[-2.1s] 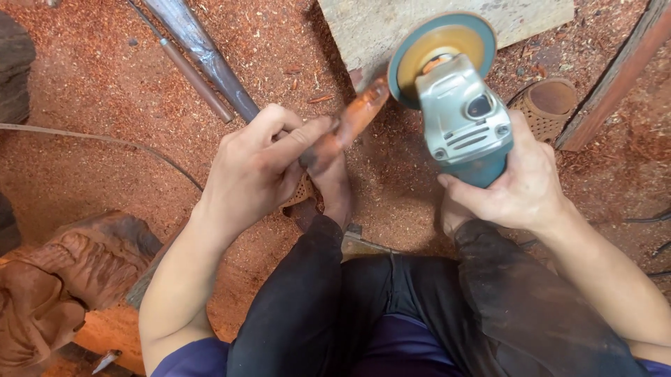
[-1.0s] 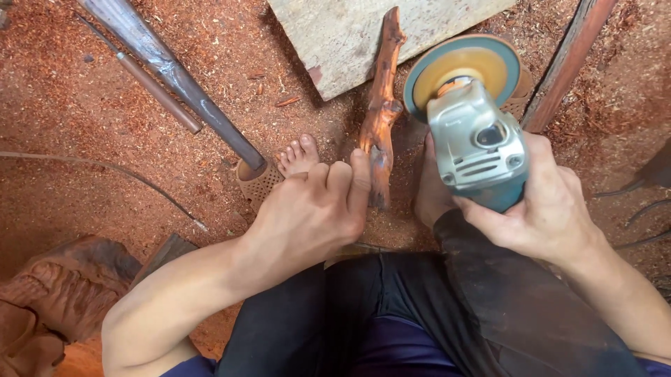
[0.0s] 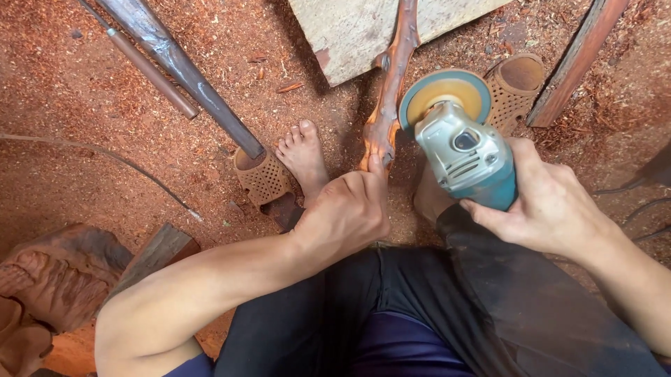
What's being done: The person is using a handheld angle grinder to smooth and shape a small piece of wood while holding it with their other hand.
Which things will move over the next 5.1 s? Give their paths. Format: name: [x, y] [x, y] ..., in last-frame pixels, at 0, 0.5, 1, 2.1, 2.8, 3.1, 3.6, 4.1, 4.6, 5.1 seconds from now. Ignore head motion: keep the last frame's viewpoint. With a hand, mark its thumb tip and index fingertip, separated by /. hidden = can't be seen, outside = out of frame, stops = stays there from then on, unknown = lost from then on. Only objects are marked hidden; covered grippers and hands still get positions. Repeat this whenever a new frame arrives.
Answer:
teal and silver angle grinder: [461, 147] [453, 148] [456, 140] [427, 148] [460, 139] [460, 160] [472, 151] [471, 124] [478, 93] [436, 91]
knobbly reddish wooden branch: [388, 96] [388, 93] [382, 99] [388, 91] [367, 104] [362, 112] [345, 118] [349, 118] [344, 76] [356, 69]
left hand: [360, 172]/[368, 148] [357, 173]/[364, 150] [332, 179]/[352, 152] [346, 182]/[351, 152] [318, 172]/[325, 140] [315, 171]/[331, 138] [318, 172]/[325, 145] [317, 166]/[339, 139] [312, 146]/[325, 112] [333, 114]/[323, 100]
right hand: [476, 204]/[506, 146] [471, 210]/[489, 137] [482, 208]/[468, 138] [459, 207]/[463, 150] [471, 198]/[491, 131] [446, 204]/[482, 153] [450, 212]/[480, 156] [464, 198]/[470, 150] [475, 153]/[509, 90] [446, 158]/[475, 97]

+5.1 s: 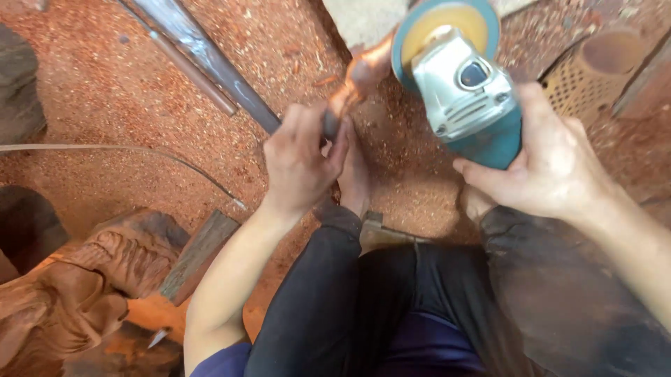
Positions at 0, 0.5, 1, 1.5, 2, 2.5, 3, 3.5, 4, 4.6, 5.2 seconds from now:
teal and silver angle grinder: [463, 89] [455, 100] [604, 80] [638, 125] [478, 119] [466, 116] [465, 110] [483, 114] [483, 115] [477, 124] [473, 125]
knobbly reddish wooden branch: [369, 67] [393, 61] [391, 7] [363, 59] [377, 128] [396, 127] [398, 119] [434, 136] [447, 156] [419, 109] [406, 108]
left hand: [343, 116]/[331, 102] [346, 133]/[336, 116] [363, 109]/[329, 121] outside [341, 142]/[305, 141] [360, 155]/[328, 160] [356, 148]/[319, 151] [411, 194]/[382, 194] [426, 221]/[408, 220] [401, 226]/[398, 219] [393, 226]/[390, 223]
right hand: [470, 167]/[511, 97] [462, 171]/[486, 108] [538, 165]/[614, 84] [560, 186]/[600, 153] [454, 192]/[493, 130] [456, 192]/[486, 121] [449, 189]/[479, 121] [462, 193]/[502, 125] [477, 195]/[506, 128] [483, 202]/[510, 128] [482, 198]/[505, 126]

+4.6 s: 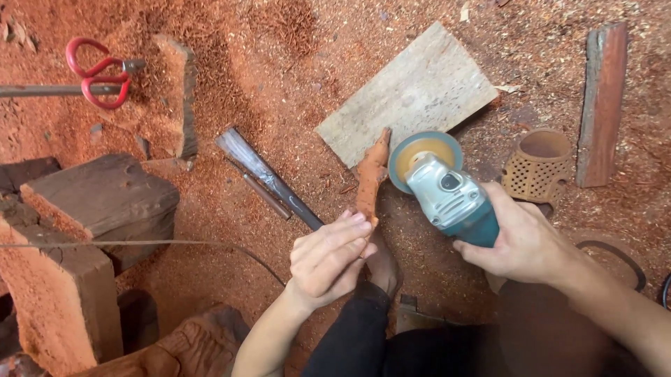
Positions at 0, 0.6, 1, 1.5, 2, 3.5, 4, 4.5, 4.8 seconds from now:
teal and silver angle grinder: [446, 194] [444, 195] [445, 194] [448, 192] [446, 187] [453, 218] [500, 201] [566, 186] [611, 187]
knobbly reddish wooden branch: [370, 178] [368, 180] [370, 179] [361, 182] [326, 180] [325, 202] [332, 199] [388, 135] [403, 149]
left hand: [374, 249]/[368, 242] [373, 253]/[370, 250] [373, 254]/[368, 258] [364, 257]/[363, 257] [335, 239]/[331, 241] [321, 252]/[331, 251] [332, 256]/[341, 246] [379, 197]/[378, 200] [434, 100]/[397, 52]
right hand: [466, 251]/[474, 195] [465, 248]/[470, 194] [471, 247]/[457, 188] [458, 247]/[456, 198] [445, 239]/[455, 188] [458, 284]/[451, 239] [489, 272]/[494, 231] [543, 248]/[558, 202] [561, 238]/[595, 199]

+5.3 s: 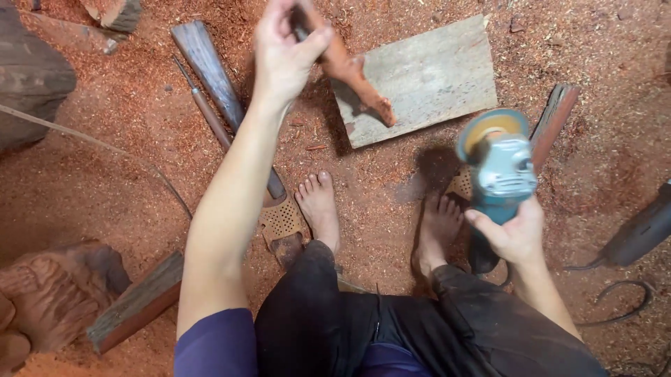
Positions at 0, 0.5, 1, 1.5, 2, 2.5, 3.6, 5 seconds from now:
teal and silver angle grinder: [499, 178] [433, 148] [441, 150] [433, 142] [434, 134] [421, 131] [422, 149] [450, 141]
knobbly reddish wooden branch: [346, 68] [321, 87] [318, 101] [319, 101] [322, 103] [335, 107] [345, 107] [347, 133]
left hand: [328, 33]/outside [307, 79]/[285, 33] [306, 112]/[287, 55] [298, 96]/[277, 68] [291, 104]/[287, 97] [305, 115]/[293, 107] [314, 105]/[310, 112] [308, 167]/[305, 137]
right hand: [473, 217]/[493, 183] [422, 187]/[430, 150] [434, 193]/[439, 156] [425, 183]/[430, 151] [413, 176]/[436, 143] [411, 170]/[434, 134] [407, 190]/[436, 150] [429, 185]/[450, 151]

